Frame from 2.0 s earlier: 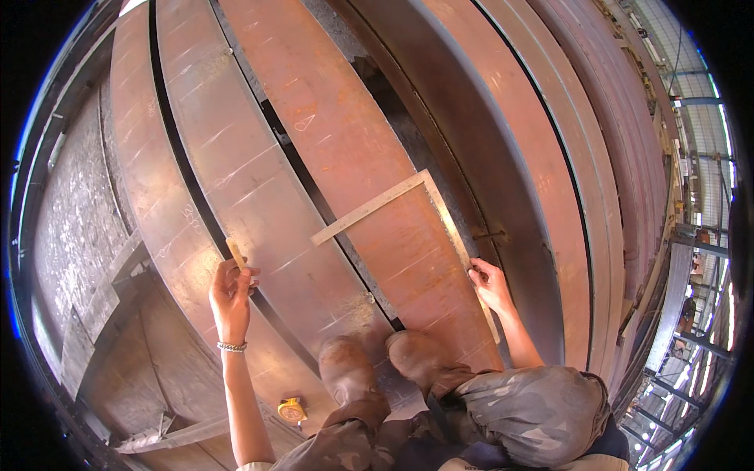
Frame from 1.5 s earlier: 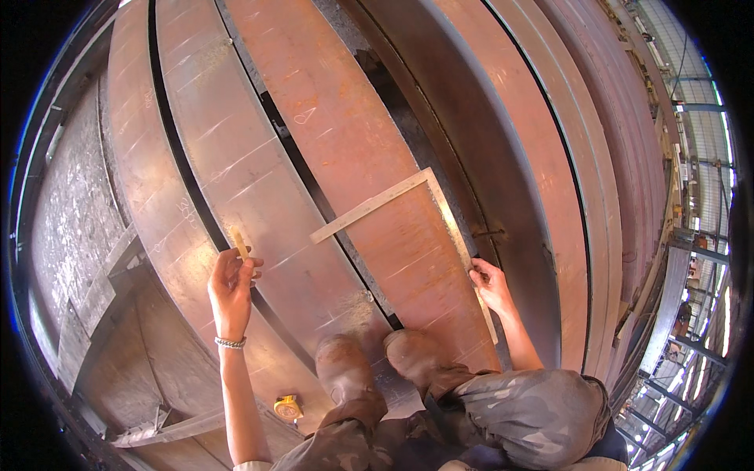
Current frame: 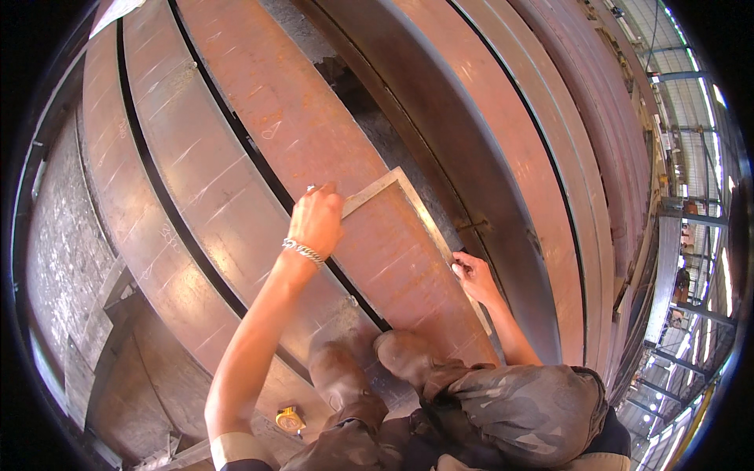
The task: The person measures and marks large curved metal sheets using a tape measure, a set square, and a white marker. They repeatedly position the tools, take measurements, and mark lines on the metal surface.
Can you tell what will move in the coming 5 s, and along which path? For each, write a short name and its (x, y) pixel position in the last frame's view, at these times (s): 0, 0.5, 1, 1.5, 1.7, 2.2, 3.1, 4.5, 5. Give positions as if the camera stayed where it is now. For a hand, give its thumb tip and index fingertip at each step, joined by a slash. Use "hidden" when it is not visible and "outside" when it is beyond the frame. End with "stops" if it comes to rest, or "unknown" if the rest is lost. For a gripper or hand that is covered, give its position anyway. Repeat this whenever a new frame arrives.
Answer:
L-shaped metal set square: (422, 208) (420, 207) (436, 157) (398, 170) (400, 174) (403, 179) (400, 172) (299, 48) (308, 51)
white chalk marker: hidden (305, 198) (110, 285) hidden hidden hidden hidden hidden outside
left hand: (332, 210)/(332, 210) (290, 207)/(290, 200) (134, 307)/(127, 294) (120, 417)/(104, 401) (123, 427)/(105, 407) (124, 431)/(107, 410) outside/(114, 459) unknown
right hand: (453, 266)/(453, 255) (453, 263)/(453, 254) (466, 224)/(459, 226) (428, 220)/(423, 221) (427, 221)/(423, 223) (429, 223)/(424, 223) (424, 224)/(421, 227) (295, 81)/(285, 88) (312, 92)/(316, 70)

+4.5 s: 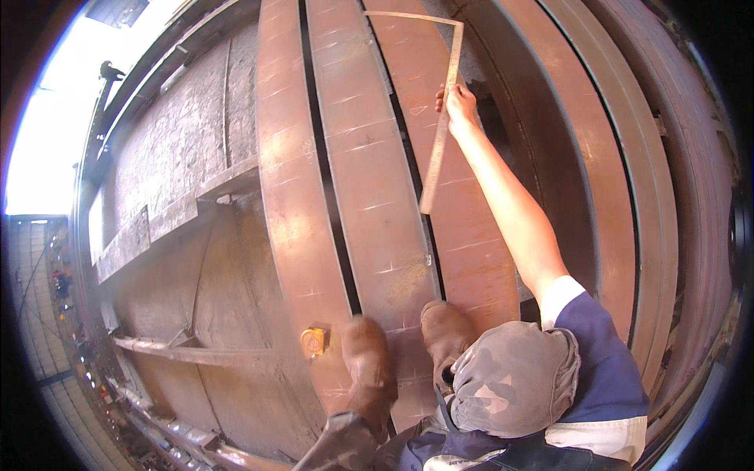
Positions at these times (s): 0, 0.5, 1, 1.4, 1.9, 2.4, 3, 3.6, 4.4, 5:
L-shaped metal set square: (455, 61) (460, 67) (465, 67) (457, 66) outside (381, 72) (399, 89) stops
white chalk marker: hidden (171, 398) (197, 375) (209, 377) (213, 377) (214, 385) (306, 293) (605, 246) (556, 328) (475, 327)
yellow tape measure: (313, 341) (313, 341) (313, 341) (313, 341) (313, 341) (313, 341) (313, 341) (314, 336) (325, 333) (448, 347)
right hand: (447, 85)/(438, 88) (457, 99)/(464, 84) (460, 121)/(472, 96) (458, 114)/(470, 97) (436, 47)/(440, 22) (435, 103)/(408, 84) (324, 283)/(314, 276) (606, 250)/(603, 244) (549, 331)/(551, 327) (460, 333)/(461, 330)

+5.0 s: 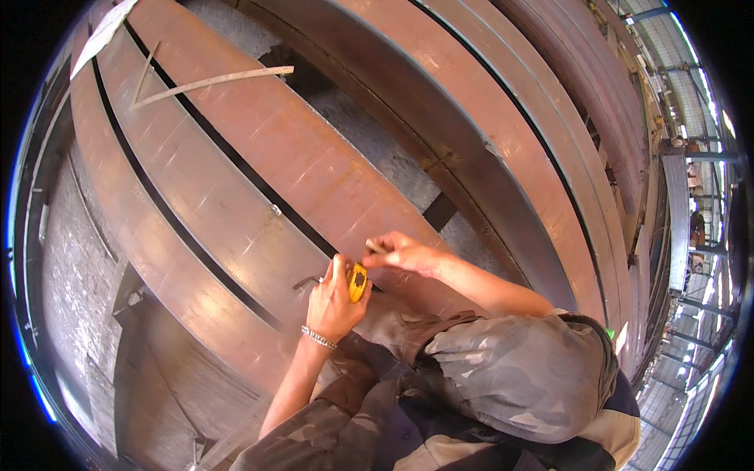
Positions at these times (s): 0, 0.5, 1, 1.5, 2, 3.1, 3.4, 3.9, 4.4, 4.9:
white chalk marker: (375, 246) (413, 181) (409, 185) (407, 184) (408, 183) (364, 199) (375, 190) (365, 187) (359, 192) (357, 193)
yellow tape measure: (356, 281) (330, 277) stops
left hand: (370, 282)/(347, 264) (331, 283)/(332, 253) (334, 281)/(337, 246) stops
right hand: (363, 261)/(365, 259) (400, 184)/(407, 188) (397, 186)/(407, 183) (396, 185)/(407, 185) (395, 185)/(405, 182) (360, 208)/(366, 206) (359, 198)/(365, 200) (358, 202)/(367, 202) stops

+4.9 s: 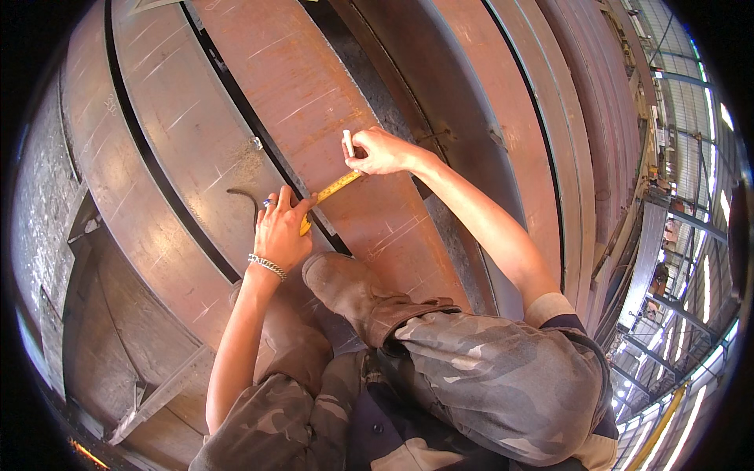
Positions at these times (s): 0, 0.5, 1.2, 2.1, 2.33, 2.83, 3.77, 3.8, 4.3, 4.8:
white chalk marker: (349, 145) (353, 123) (437, 85) (408, 85) (352, 75) (315, 84) (322, 59) (324, 58) (371, 33) (377, 29)
yellow tape measure: (304, 224) (304, 223) (286, 184) (258, 152) (257, 149) (255, 149) (255, 152) (255, 151) (251, 145) (216, 108)
left hand: (302, 229)/(312, 199) (302, 229)/(313, 199) (287, 192)/(297, 158) (255, 163)/(269, 137) (254, 160)/(268, 136) (253, 159)/(267, 139) (254, 161)/(269, 141) (253, 161)/(269, 141) (250, 154)/(265, 130) (215, 117)/(232, 92)
right hand: (347, 160)/(356, 161) (340, 135)/(347, 134) (417, 84)/(415, 86) (389, 86)/(389, 89) (339, 81)/(338, 88) (308, 93)/(316, 97) (308, 69)/(315, 70) (310, 68)/(318, 69) (352, 35)/(350, 38) (359, 31)/(357, 35)

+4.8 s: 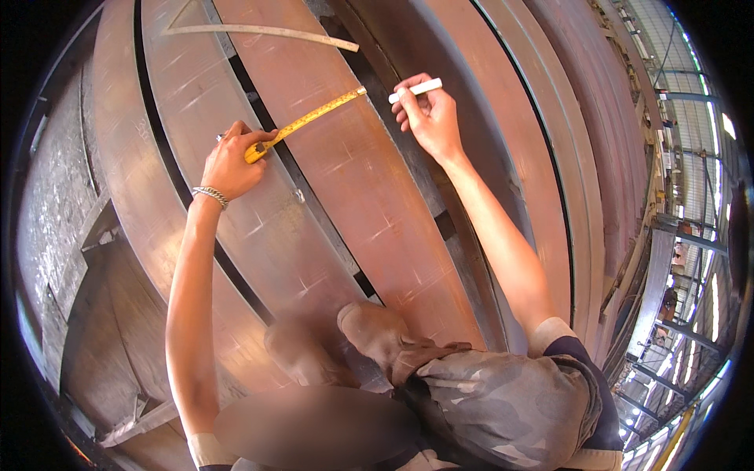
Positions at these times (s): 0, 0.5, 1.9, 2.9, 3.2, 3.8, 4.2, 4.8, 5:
white chalk marker: (416, 89) (397, 97) (317, 81) (335, 44) (363, 15) (326, 57) (321, 63) (235, 122) (231, 135)
yellow tape measure: (256, 152) (261, 135) (260, 132) (259, 131) (199, 135) (185, 201) (176, 203) stops
left hand: (255, 162)/(271, 137) (257, 145)/(273, 124) (256, 142)/(271, 127) (258, 139)/(275, 121) (205, 145)/(218, 121) (184, 211)/(199, 189) (178, 211)/(193, 189) stops
right hand: (400, 90)/(396, 94) (382, 99)/(380, 103) (312, 90)/(318, 93) (321, 52)/(325, 55) (343, 19)/(342, 24) (309, 66)/(312, 69) (305, 72)/(307, 77) (226, 136)/(233, 140) (224, 149)/(232, 152)

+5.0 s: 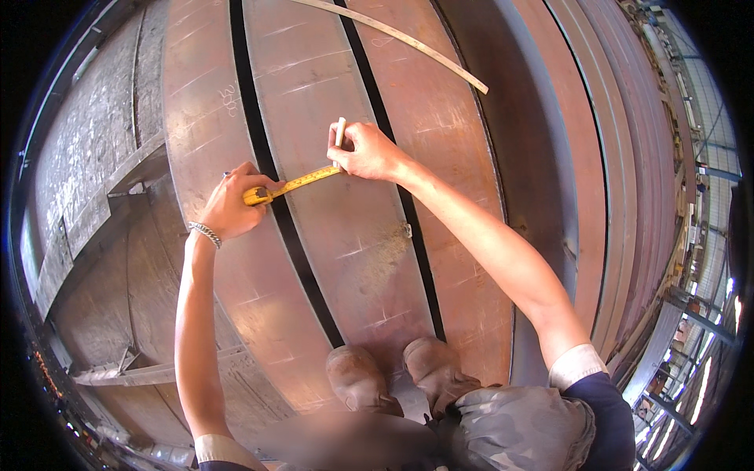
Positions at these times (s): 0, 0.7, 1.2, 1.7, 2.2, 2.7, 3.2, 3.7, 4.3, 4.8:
white chalk marker: (339, 138) (348, 117) (431, 90) (541, 116) (538, 127) (542, 128) (594, 135) (643, 192) (486, 172) (245, 185)
yellow tape measure: (256, 195) (257, 195) (246, 202) (359, 156) (378, 143) (371, 139) (162, 282) (191, 241) (184, 240) (183, 240)
left hand: (257, 206)/(276, 189) (256, 205)/(275, 188) (248, 211)/(271, 188) (353, 166)/(373, 147) (371, 155)/(386, 139) (371, 149)/(390, 129) (166, 293)/(174, 267) (191, 252)/(205, 232) (183, 251)/(197, 231) (182, 253)/(197, 234)
right hand: (330, 152)/(336, 156) (329, 122)/(336, 122) (412, 87)/(412, 94) (532, 103)/(528, 106) (530, 115)/(524, 117) (534, 118)/(529, 119) (583, 124)/(575, 121) (620, 186)/(611, 182) (444, 180)/(449, 187) (232, 199)/(240, 203)

